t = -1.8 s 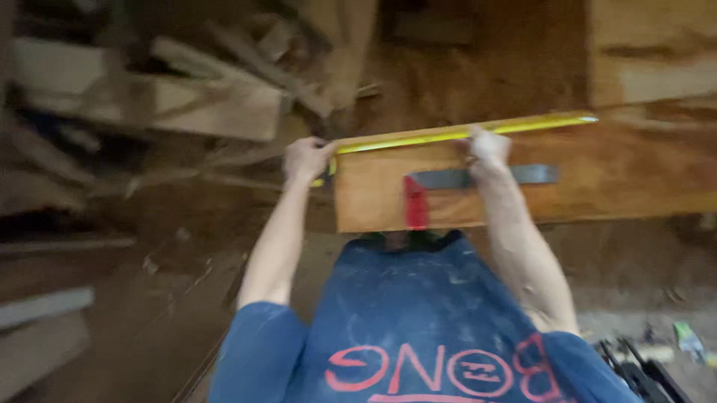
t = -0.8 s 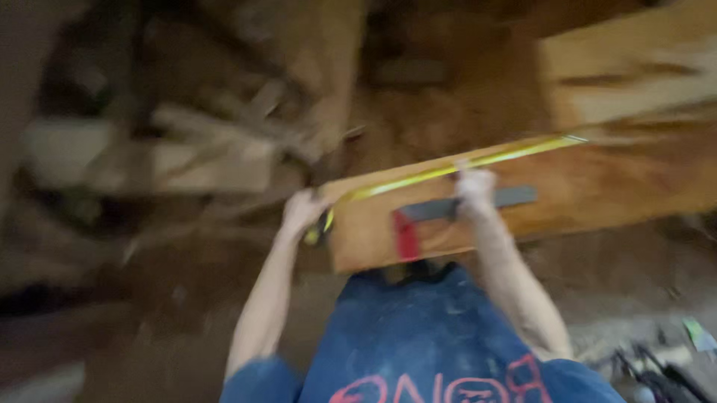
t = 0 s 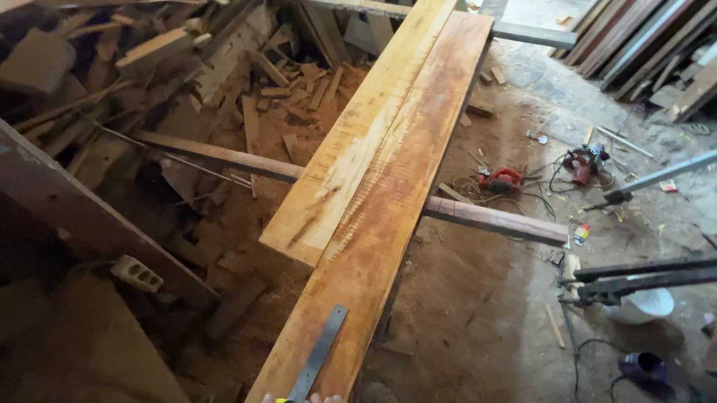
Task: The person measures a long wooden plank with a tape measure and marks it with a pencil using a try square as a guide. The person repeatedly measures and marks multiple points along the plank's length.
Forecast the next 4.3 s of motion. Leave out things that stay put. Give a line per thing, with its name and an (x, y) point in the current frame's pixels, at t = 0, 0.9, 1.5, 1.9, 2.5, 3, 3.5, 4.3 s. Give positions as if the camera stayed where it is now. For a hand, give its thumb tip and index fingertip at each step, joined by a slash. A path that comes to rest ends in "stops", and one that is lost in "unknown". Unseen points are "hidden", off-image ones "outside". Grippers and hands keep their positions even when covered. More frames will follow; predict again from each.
black and yellow tape measure: (282, 401) outside (558, 251) (527, 202) (490, 158) (419, 117) (415, 94) (426, 94)
steel try square with red handle: (311, 367) (437, 338) (602, 211) (564, 170) (475, 122) (404, 99) (395, 112) (395, 112)
left hand: (308, 362)/(317, 366) (369, 378)/(381, 384) (541, 231)/(547, 235) (512, 191)/(510, 192) (480, 152)/(471, 156) (416, 106)/(403, 119) (418, 84)/(403, 92) (433, 93)/(410, 90)
right hand: outside/(332, 389) (430, 399)/(436, 377) (613, 259)/(607, 240) (583, 195)/(577, 186) (508, 133)/(498, 126) (432, 106)/(424, 100) (458, 95)/(459, 97) (461, 83)/(458, 95)

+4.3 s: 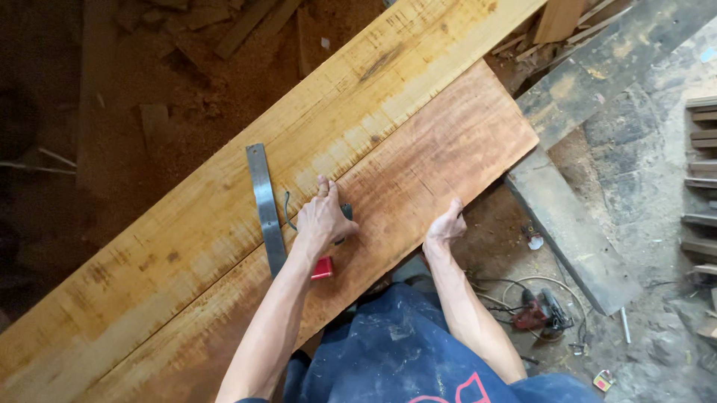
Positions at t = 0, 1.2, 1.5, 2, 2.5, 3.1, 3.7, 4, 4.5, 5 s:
black and yellow tape measure: (343, 218) (172, 311) (173, 321) (171, 320) (180, 316) (181, 327) (306, 272) (380, 209) (377, 196) (377, 196)
steel try square with red handle: (270, 227) (270, 227) (270, 227) (270, 227) (259, 203) (263, 233) (349, 190) (442, 177) stops
black pencil: hidden (225, 254) (144, 198) (169, 197) (226, 238) (299, 291) (411, 241) (486, 234) (488, 232) (493, 230)
left hand: (354, 228)/(328, 180) (169, 309)/(128, 312) (172, 318)/(132, 316) (169, 320)/(135, 314) (178, 311)/(141, 311) (189, 322)/(151, 314) (320, 277)/(303, 252) (395, 216)/(391, 190) (470, 250)/(478, 202) (470, 243)/(477, 201)
right hand: (460, 198)/(449, 201) (215, 263)/(223, 252) (121, 218)/(120, 183) (122, 219)/(147, 191) (226, 269)/(226, 253) (267, 300)/(270, 275) (403, 226)/(392, 234) (478, 222)/(469, 231) (482, 222)/(474, 225) (483, 219)/(477, 224)

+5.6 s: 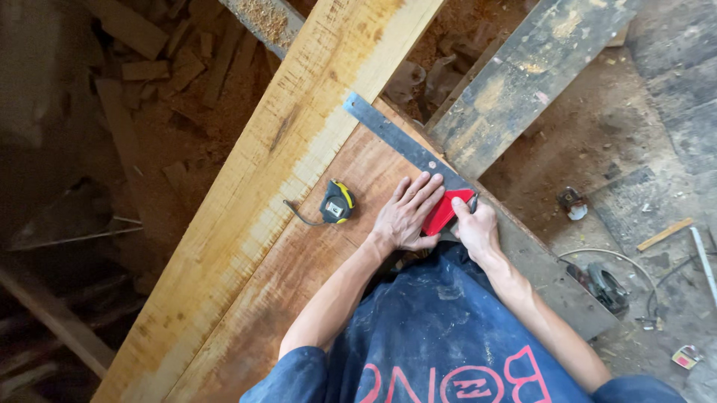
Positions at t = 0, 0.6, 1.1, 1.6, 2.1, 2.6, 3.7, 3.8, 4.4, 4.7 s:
steel try square with red handle: (419, 154) (417, 159) (406, 157) (405, 159) (412, 155) (407, 155) (417, 151) (420, 154) stops
black pencil: (474, 203) (513, 188) (437, 139) (392, 109) (443, 92) (465, 139) (424, 132) (441, 146) (520, 183) (509, 181)
right hand: (455, 197)/(452, 209) (539, 168)/(510, 173) (436, 141)/(432, 135) (386, 111)/(386, 104) (441, 81)/(442, 61) (446, 139)/(440, 132) (415, 131)/(411, 129) (433, 147)/(430, 146) (505, 176)/(508, 184) (479, 190)/(493, 192)

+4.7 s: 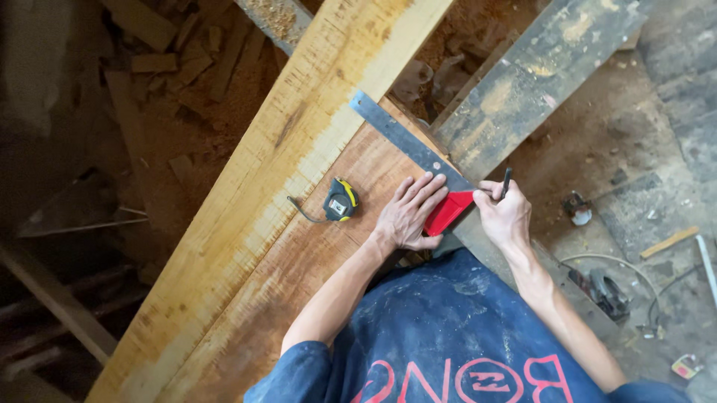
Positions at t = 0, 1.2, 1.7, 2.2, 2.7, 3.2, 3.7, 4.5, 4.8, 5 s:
steel try square with red handle: (423, 156) (318, 77) (314, 79) (310, 77) (305, 74) (308, 74) (312, 80) (285, 177) (307, 198) (313, 200)
black pencil: (505, 185) (464, 145) (413, 126) (345, 75) (287, 39) (332, 70) (406, 95) (434, 132) (436, 136) (441, 150)
left hand: (438, 238)/(444, 188) (265, 47)/(267, 46) (278, 57)/(261, 53) (276, 56)/(260, 58) (275, 58)/(257, 54) (276, 54)/(257, 53) (273, 62)/(256, 63) (262, 216)/(279, 229) (282, 232)/(293, 246) (286, 232)/(295, 247)
right hand: (476, 192)/(489, 196) (439, 142)/(445, 154) (415, 111)/(404, 124) (339, 75)/(340, 73) (278, 39)/(280, 35) (327, 71)/(327, 71) (401, 95)/(399, 90) (425, 129)/(428, 129) (427, 131)/(430, 136) (419, 147)/(429, 143)

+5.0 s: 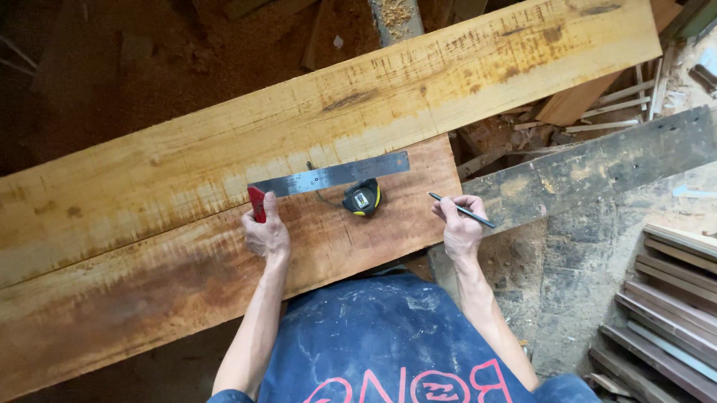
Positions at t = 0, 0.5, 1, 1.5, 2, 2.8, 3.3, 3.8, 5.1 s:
black and yellow tape measure: (362, 198) (362, 198) (351, 228) (328, 240) stops
steel try square with red handle: (313, 180) (319, 144) (387, 131) (383, 112) stops
black pencil: (463, 210) (436, 203) (447, 222) (456, 241) (452, 215) (444, 190) (448, 192) (436, 174) (424, 167)
left hand: (271, 194)/(262, 213) (276, 164)/(269, 180) (356, 111)/(336, 91) (359, 80)/(348, 58) (353, 86)/(345, 64) (354, 83)/(345, 59) (355, 87)/(344, 64) stops
right hand: (448, 198)/(455, 200) (426, 196)/(421, 202) (353, 247)/(367, 228) (431, 236)/(442, 254) (432, 210)/(430, 221) (442, 181)/(434, 179) (444, 186)/(437, 182) (428, 168)/(428, 164) (415, 161)/(416, 156)

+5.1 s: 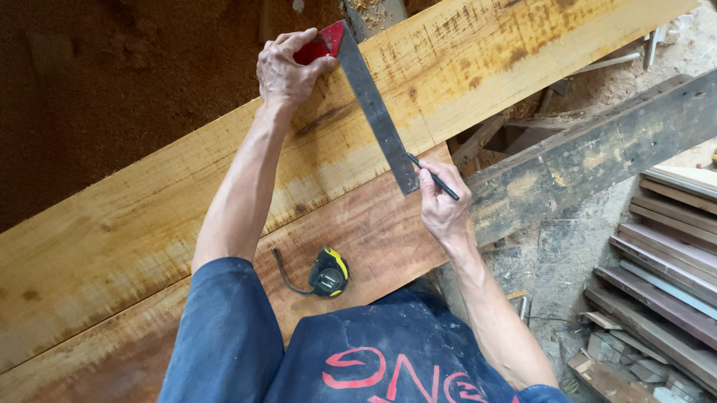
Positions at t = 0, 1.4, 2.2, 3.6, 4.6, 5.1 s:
black and yellow tape measure: (328, 273) (328, 273) (328, 273) (145, 328) outside outside
steel try square with red handle: (370, 96) (367, 96) (259, 215) (84, 300) (86, 302) (75, 287)
black pencil: (432, 177) (446, 191) (478, 225) hidden (158, 383) (100, 372)
left hand: (336, 66)/(313, 32) (331, 65)/(308, 30) (227, 248)/(222, 267) (36, 290)/outside (7, 300)/outside (9, 271)/outside
right hand: (422, 171)/(422, 162) (432, 183)/(432, 176) (459, 225)/(460, 215) (163, 326)/(176, 300) (139, 387)/(151, 374) (76, 381)/(101, 370)

